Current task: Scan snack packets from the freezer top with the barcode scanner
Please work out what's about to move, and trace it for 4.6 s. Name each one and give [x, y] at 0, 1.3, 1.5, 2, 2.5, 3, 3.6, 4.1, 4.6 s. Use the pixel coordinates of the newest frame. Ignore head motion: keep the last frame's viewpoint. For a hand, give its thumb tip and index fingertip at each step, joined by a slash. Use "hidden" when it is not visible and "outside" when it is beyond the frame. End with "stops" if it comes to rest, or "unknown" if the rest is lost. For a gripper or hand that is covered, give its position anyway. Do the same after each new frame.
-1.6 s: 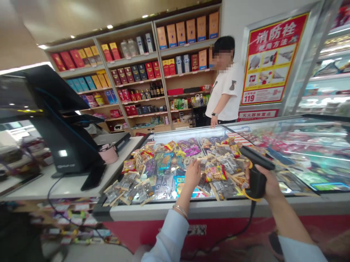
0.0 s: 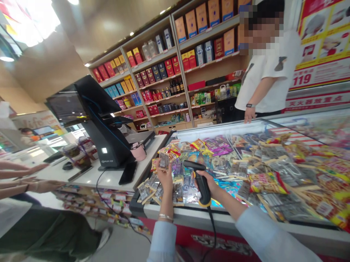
black and yellow barcode scanner: [201, 180] [203, 178] [203, 178] [204, 178] [204, 178] [203, 178] [203, 178] [205, 177] [264, 169]
clear tan-edged snack packet: [164, 162] [168, 161] [168, 161] [168, 161] [168, 161] [168, 161] [169, 162] [168, 160] [190, 160]
left hand: [169, 164]/[161, 159] [171, 165]/[166, 162] [171, 165]/[166, 162] [171, 165]/[166, 162] [171, 165]/[167, 162] [172, 165]/[167, 163] [172, 165]/[167, 162] [171, 165]/[166, 162] [197, 164]/[189, 157]
right hand: [197, 171]/[194, 179] [201, 168]/[194, 173] [201, 168]/[193, 172] [201, 169]/[194, 174] [201, 169]/[194, 174] [201, 169]/[196, 175] [201, 169]/[196, 176] [203, 168]/[197, 175] [263, 156]/[252, 164]

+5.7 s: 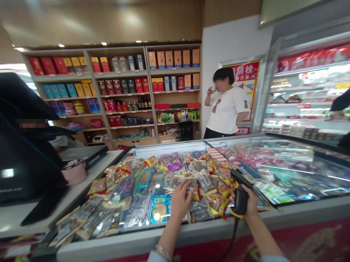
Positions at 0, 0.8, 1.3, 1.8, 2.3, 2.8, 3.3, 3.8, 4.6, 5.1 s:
black and yellow barcode scanner: [241, 192] [238, 191] [196, 189] [148, 195] [136, 206] [137, 205] [136, 207] [135, 210] [134, 211] [142, 205]
clear tan-edged snack packet: [189, 186] [180, 183] [163, 186] hidden hidden hidden hidden hidden hidden hidden
clear tan-edged snack packet: hidden hidden [84, 212] [85, 206] [92, 206] [96, 194] [96, 190] [97, 190] [99, 189] [101, 188]
left hand: [191, 189]/[192, 181] [184, 186]/[185, 179] [135, 187]/[139, 182] [94, 202]/[88, 195] [98, 207]/[87, 201] [104, 197]/[93, 190] [103, 197]/[86, 190] [106, 197]/[89, 188] [106, 196]/[90, 187] [110, 196]/[93, 186]
right hand: [240, 184]/[235, 187] [238, 185]/[231, 187] [195, 181]/[191, 185] [147, 185]/[143, 192] [135, 195]/[131, 204] [135, 196]/[131, 205] [133, 197]/[130, 206] [132, 200]/[128, 208] [131, 201]/[129, 208] [140, 193]/[137, 201]

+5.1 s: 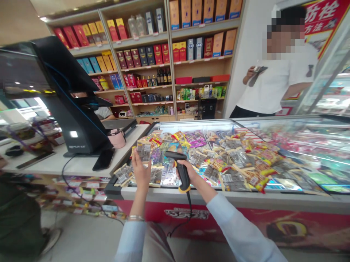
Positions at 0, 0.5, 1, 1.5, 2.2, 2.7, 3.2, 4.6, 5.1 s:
black and yellow barcode scanner: [181, 170] [247, 164] [275, 172] [278, 175] [278, 177] [277, 176] [277, 176] [170, 167] [171, 169]
clear tan-edged snack packet: [143, 152] [197, 156] [210, 156] [208, 156] [205, 156] [205, 156] [205, 156] hidden hidden
clear tan-edged snack packet: [124, 174] [124, 174] [124, 174] [124, 174] [124, 174] [124, 174] [124, 174] [121, 173] [131, 165]
left hand: [151, 159]/[137, 149] [198, 164]/[192, 149] [214, 158]/[210, 153] [215, 160]/[212, 154] [215, 161]/[211, 154] [216, 161]/[211, 154] [215, 159]/[211, 153] [130, 172]/[118, 170] [136, 168]/[126, 160]
right hand: [179, 160]/[175, 166] [244, 155]/[236, 159] [276, 165]/[267, 168] [277, 167]/[269, 170] [276, 167]/[268, 170] [275, 167]/[268, 171] [276, 166]/[269, 170] [166, 160]/[165, 165] [166, 162]/[164, 168]

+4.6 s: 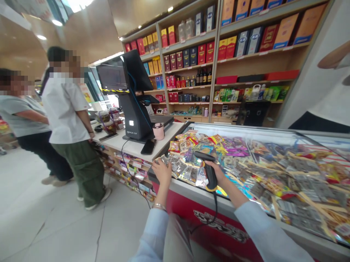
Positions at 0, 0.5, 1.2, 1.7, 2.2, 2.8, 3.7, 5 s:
black and yellow barcode scanner: [209, 170] [209, 171] [210, 170] [211, 170] [211, 170] [211, 170] [211, 171] outside
clear tan-edged snack packet: [161, 162] [170, 156] [181, 151] [181, 152] [180, 152] [180, 151] [180, 152] [256, 155]
left hand: [168, 162]/[159, 158] [174, 160]/[166, 151] [182, 157]/[177, 146] [181, 158]/[177, 146] [181, 158]/[177, 146] [181, 158]/[178, 147] [181, 158]/[178, 146] [260, 162]/[249, 145]
right hand: [206, 161]/[203, 166] [205, 163]/[202, 168] [208, 162]/[205, 167] [208, 162]/[205, 167] [208, 162]/[205, 167] [208, 162]/[206, 167] [208, 162]/[205, 168] outside

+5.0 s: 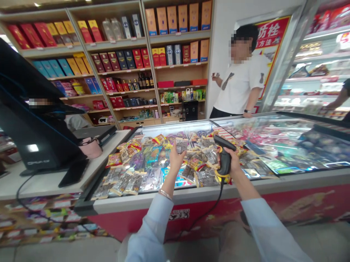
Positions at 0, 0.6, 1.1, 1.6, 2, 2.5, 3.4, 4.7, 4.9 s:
black and yellow barcode scanner: [225, 156] [239, 163] [238, 163] [234, 156] [193, 150] [151, 166] [148, 173] stops
clear tan-edged snack packet: [181, 146] [184, 152] [185, 154] [178, 154] hidden hidden hidden hidden hidden
clear tan-edged snack packet: hidden [103, 189] [103, 189] [103, 189] [103, 189] [104, 179] [108, 168] stops
left hand: [184, 151]/[176, 140] [191, 155]/[190, 151] [191, 156]/[191, 151] [183, 150]/[184, 147] [138, 150]/[141, 146] [107, 172]/[106, 169] [111, 168]/[105, 166] [109, 169]/[102, 163] [109, 169]/[103, 163]
right hand: [223, 148]/[219, 152] [239, 155]/[234, 159] [236, 156]/[233, 158] [229, 149]/[228, 150] [191, 143]/[188, 146] [148, 158]/[146, 165] [143, 165]/[143, 171] [141, 170]/[141, 175] [141, 170]/[142, 174]

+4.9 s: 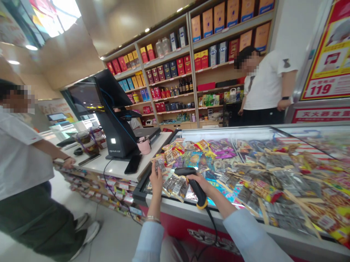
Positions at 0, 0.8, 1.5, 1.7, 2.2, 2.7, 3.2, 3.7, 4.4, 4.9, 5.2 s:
black and yellow barcode scanner: [194, 184] [251, 173] outside outside outside outside [247, 175] [197, 178] [197, 179] [196, 184] [196, 184]
clear tan-edged snack packet: [159, 164] [196, 161] [248, 174] [251, 175] [252, 176] hidden hidden hidden hidden hidden hidden
clear tan-edged snack packet: hidden hidden hidden hidden [158, 180] [158, 180] [156, 178] [154, 175] [161, 161] stops
left hand: [158, 168]/[153, 160] [199, 165]/[190, 152] [256, 178]/[252, 168] [257, 179]/[252, 168] [261, 183]/[252, 168] [236, 166]/[226, 152] [165, 162]/[162, 156] [157, 176]/[147, 169] [164, 161]/[161, 158] [161, 160]/[157, 157] [162, 160]/[157, 157]
right hand: [187, 177]/[188, 181] [243, 160]/[238, 167] outside/[349, 203] outside outside/[347, 204] outside [243, 163]/[238, 168] [192, 168]/[191, 176] [192, 170]/[191, 177] [189, 174]/[190, 179] [189, 175]/[190, 181]

